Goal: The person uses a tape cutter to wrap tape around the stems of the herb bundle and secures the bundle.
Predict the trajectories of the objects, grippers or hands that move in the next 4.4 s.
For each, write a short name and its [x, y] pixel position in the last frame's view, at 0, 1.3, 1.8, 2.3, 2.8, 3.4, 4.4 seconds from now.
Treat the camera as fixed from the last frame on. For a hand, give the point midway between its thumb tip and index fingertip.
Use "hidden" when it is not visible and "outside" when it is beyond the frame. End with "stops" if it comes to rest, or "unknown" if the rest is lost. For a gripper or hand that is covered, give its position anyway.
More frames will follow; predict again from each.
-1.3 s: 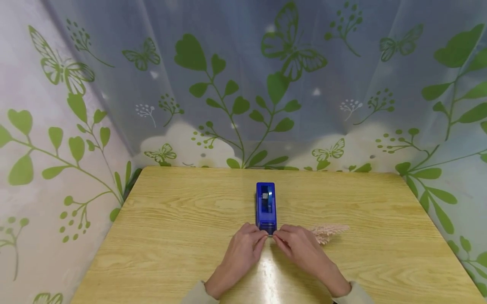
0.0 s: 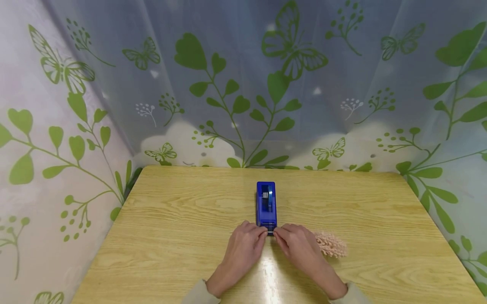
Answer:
dried pink herb bundle: [322, 241] [321, 230] [321, 228] [321, 230] [319, 229] [321, 228] [324, 247]

